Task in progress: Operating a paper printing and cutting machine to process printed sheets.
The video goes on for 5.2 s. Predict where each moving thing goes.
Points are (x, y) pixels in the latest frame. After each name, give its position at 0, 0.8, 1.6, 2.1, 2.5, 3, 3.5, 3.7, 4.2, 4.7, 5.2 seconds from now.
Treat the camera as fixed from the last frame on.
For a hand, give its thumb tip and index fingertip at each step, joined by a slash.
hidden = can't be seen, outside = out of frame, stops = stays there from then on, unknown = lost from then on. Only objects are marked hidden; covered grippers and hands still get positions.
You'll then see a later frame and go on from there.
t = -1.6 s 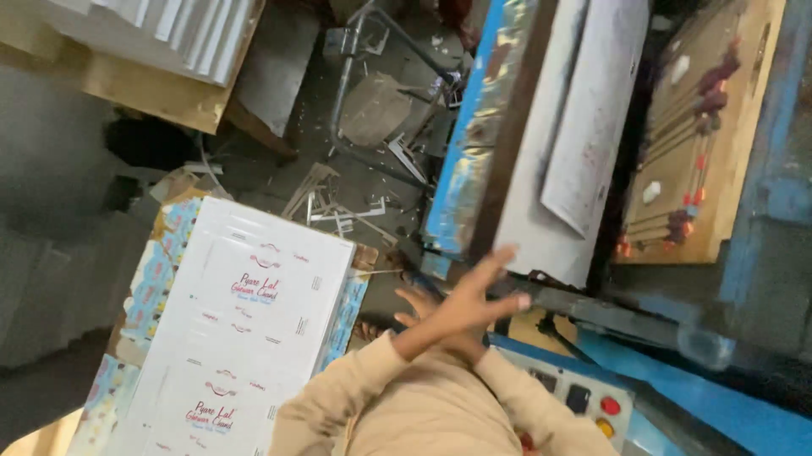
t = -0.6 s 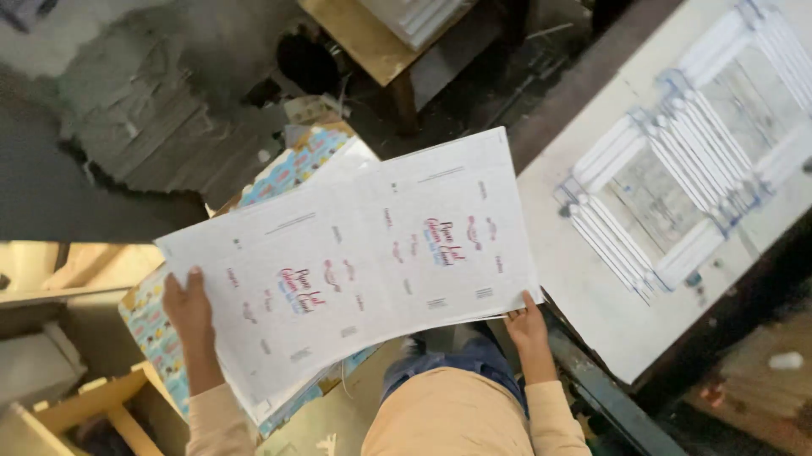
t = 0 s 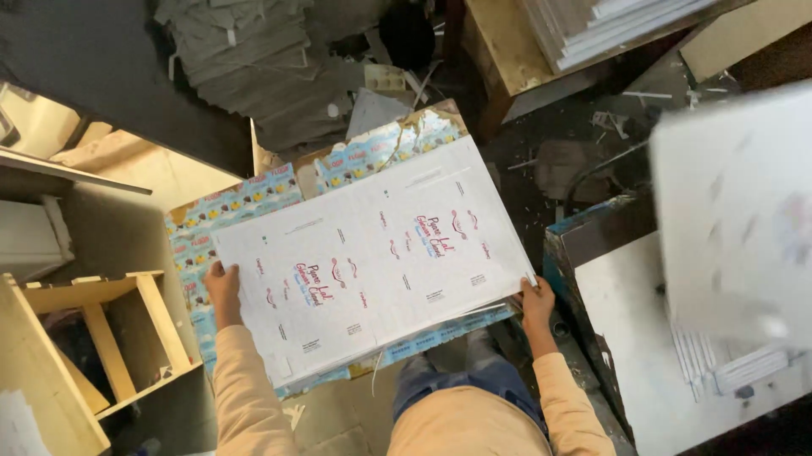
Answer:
white printed sheet: (374, 260) (369, 251) (372, 260) (413, 282) (413, 282) (413, 282) hidden hidden hidden hidden hidden
white printed sheet: (746, 215) (746, 215) (746, 215) (746, 215) (746, 215) (780, 289) (434, 265) (399, 249) (392, 241) stops
left hand: (235, 261)/(230, 256) (255, 283)/(239, 289) (290, 373)/(272, 373) (371, 360)/(359, 333) (724, 395)/(712, 348) (604, 258)/(589, 259) (273, 220)/(267, 220) (259, 254)/(241, 252) (280, 312)/(265, 315) (280, 303)/(268, 308) (280, 305)/(271, 311)
right hand: (523, 278)/(527, 274) (522, 279)/(531, 260) (514, 275)/(519, 262) (527, 316)/(544, 296) (552, 422)/(561, 411) (626, 432)/(617, 418) (576, 311)/(575, 300) (538, 265)/(542, 256) (529, 263)/(527, 263) (537, 260)/(540, 262) (534, 259)/(538, 264)

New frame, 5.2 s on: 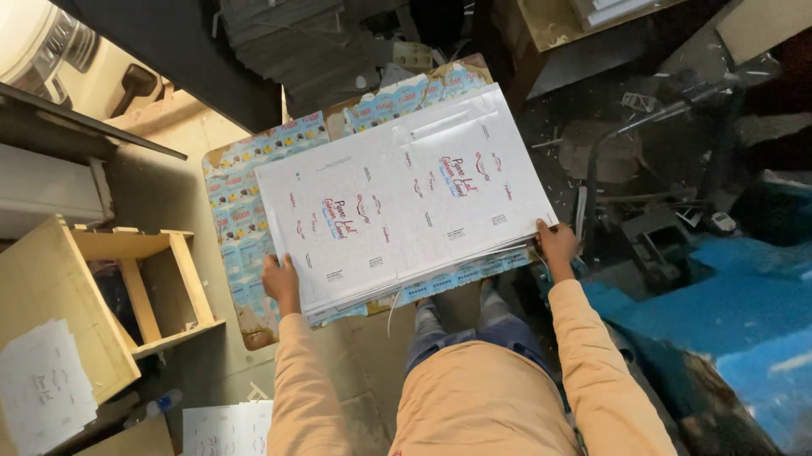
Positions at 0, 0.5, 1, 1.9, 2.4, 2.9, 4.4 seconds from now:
left hand: (287, 252)/(279, 258) (290, 269)/(281, 273) (537, 330)/(564, 302) (732, 243)/(707, 223) (802, 284)/(764, 268) (445, 308)/(427, 319) (481, 326)/(475, 317)
right hand: (539, 218)/(543, 224) (536, 232)/(551, 209) (508, 272)/(525, 244) (631, 377)/(637, 369) (632, 387)/(634, 380) (540, 348)/(556, 338) (727, 414)/(757, 420)

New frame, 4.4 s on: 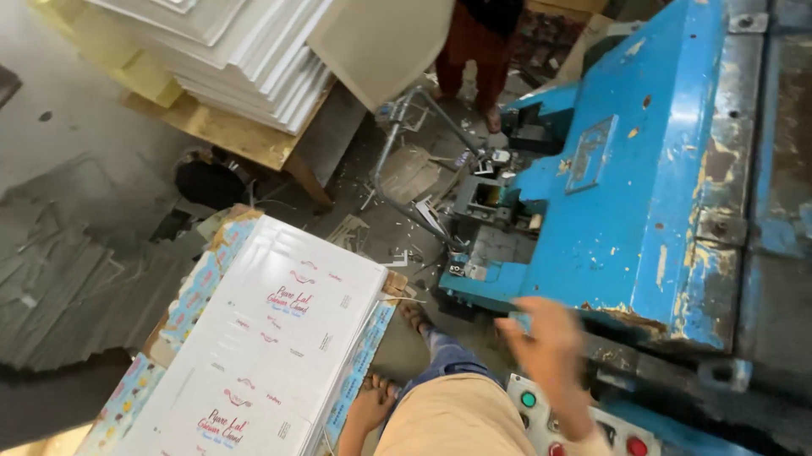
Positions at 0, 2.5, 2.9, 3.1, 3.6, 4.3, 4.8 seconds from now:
white printed sheet: hidden (534, 127) (435, 213) (379, 241) (255, 343) (224, 362) (229, 365)
left hand: (394, 393)/(389, 387) (474, 210)/(469, 207) (338, 231)/(329, 238) (245, 255)/(244, 253) outside outside outside

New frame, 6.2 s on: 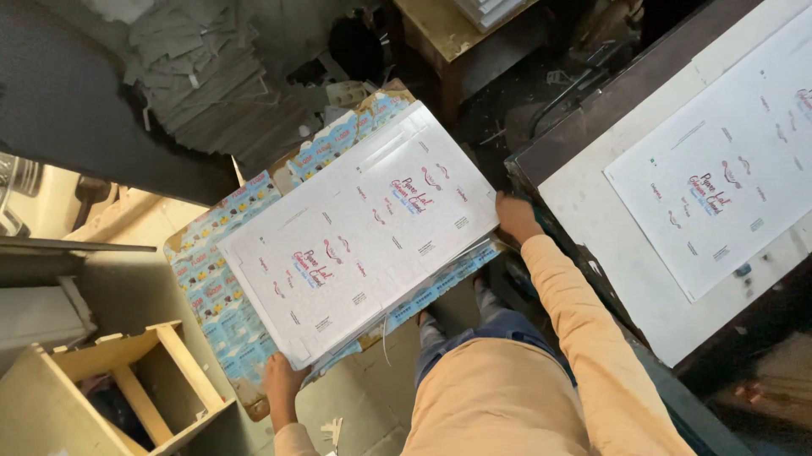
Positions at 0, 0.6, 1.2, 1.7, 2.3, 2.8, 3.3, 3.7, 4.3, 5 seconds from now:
white printed sheet: (736, 158) (736, 158) hidden hidden outside (626, 208) (403, 246) (394, 252) (391, 251) (381, 245)
left hand: (314, 370)/(282, 359) (309, 370)/(285, 369) (325, 378)/(304, 382) (573, 390)/(589, 342) (677, 248)/(659, 218) (494, 170)/(475, 161) (241, 251)/(229, 247) (291, 314)/(267, 322) (285, 299)/(268, 314) (281, 306)/(273, 323)
right hand: (504, 211)/(502, 196) (495, 207)/(496, 199) (477, 249)/(486, 249) (520, 337)/(530, 319) (566, 356)/(576, 345) (639, 334)/(612, 325) (539, 228)/(540, 220) (533, 230)/(537, 224) (530, 231)/(545, 217) (470, 188)/(489, 174)

